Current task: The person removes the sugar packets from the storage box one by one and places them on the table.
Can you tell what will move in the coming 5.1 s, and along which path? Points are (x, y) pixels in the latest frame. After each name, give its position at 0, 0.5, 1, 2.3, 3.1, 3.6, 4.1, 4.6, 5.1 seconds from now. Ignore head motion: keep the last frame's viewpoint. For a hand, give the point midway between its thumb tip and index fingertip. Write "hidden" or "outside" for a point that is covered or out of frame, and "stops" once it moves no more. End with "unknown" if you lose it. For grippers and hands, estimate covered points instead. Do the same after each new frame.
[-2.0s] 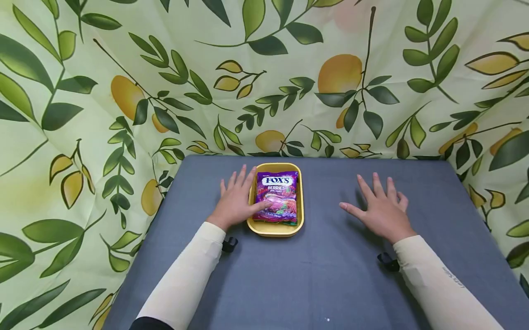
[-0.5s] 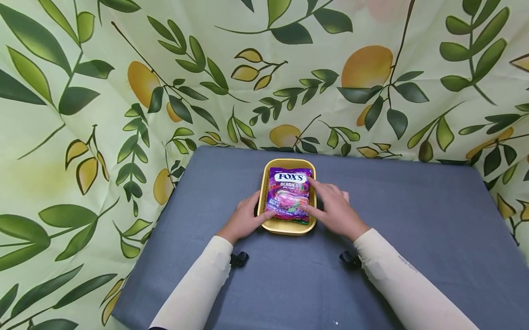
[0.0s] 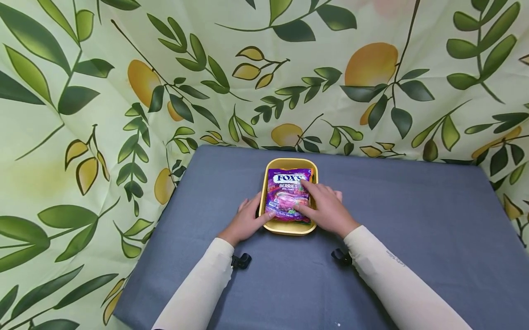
purple Fox's Berries candy packet: (288, 194) (287, 194) (287, 194) (293, 188) (305, 182) (316, 177) (334, 170) (352, 170) (355, 177)
right hand: (300, 194) (294, 196) (290, 195) (299, 187) (311, 178) (323, 173) (344, 165) (364, 164) (366, 171)

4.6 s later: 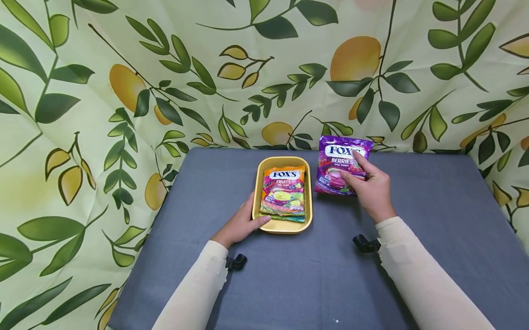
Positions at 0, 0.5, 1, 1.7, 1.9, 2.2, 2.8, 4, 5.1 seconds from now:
purple Fox's Berries candy packet: (342, 166) (345, 173) (342, 182) (339, 186) stops
right hand: (353, 159) (356, 166) (352, 173) (350, 176) (354, 177) (364, 178) (378, 180) (370, 169) (315, 178)

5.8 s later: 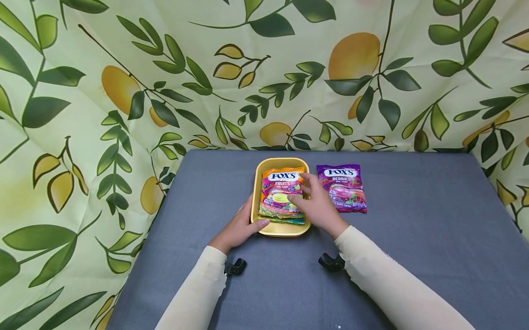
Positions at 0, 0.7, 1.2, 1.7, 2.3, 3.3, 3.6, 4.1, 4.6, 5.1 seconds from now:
orange Fox's Fruits candy packet: (282, 192) (282, 192) (280, 196) (280, 200) (279, 198) (286, 191) (294, 187) (309, 181) (330, 176) (351, 175)
right hand: (299, 184) (289, 187) (287, 191) (283, 193) (284, 195) (296, 185) (306, 180) (321, 174) (345, 169) (368, 167)

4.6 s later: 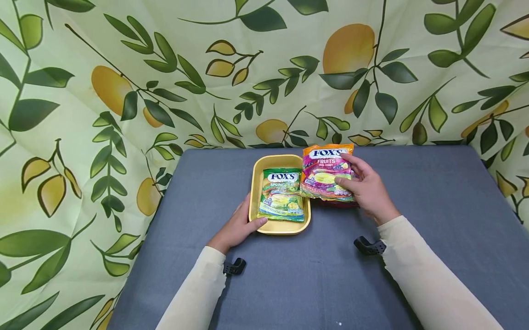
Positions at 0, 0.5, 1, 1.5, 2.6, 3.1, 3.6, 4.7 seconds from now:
orange Fox's Fruits candy packet: (327, 172) (348, 171) (366, 171) (380, 181) (388, 185) stops
right hand: (342, 165) (366, 162) (385, 162) (398, 172) (407, 175) (416, 177) (430, 176) (400, 166)

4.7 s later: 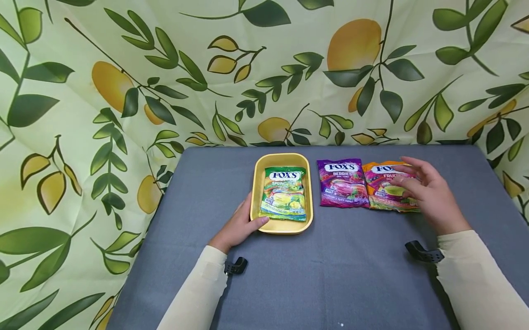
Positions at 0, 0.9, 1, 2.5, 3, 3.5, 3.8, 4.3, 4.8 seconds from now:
right hand: (405, 166) (340, 179) (337, 180) (286, 188) (279, 194) (278, 194) (276, 194) (281, 195) (285, 192)

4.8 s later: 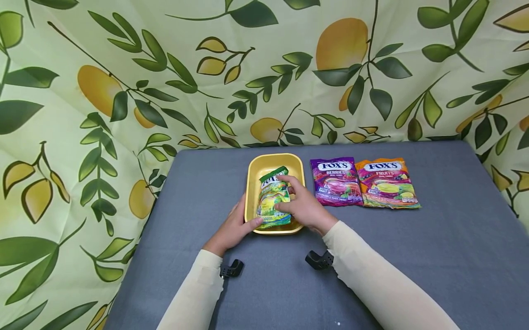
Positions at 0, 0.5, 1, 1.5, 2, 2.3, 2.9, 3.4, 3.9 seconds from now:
green Fox's Spring Tea candy packet: (274, 196) (275, 192) (287, 184) (302, 182) (324, 190) (337, 202) (347, 229) (345, 240) (352, 241)
right hand: (278, 192) (283, 187) (297, 178) (317, 176) (339, 185) (352, 195) (363, 222) (360, 233) (367, 231)

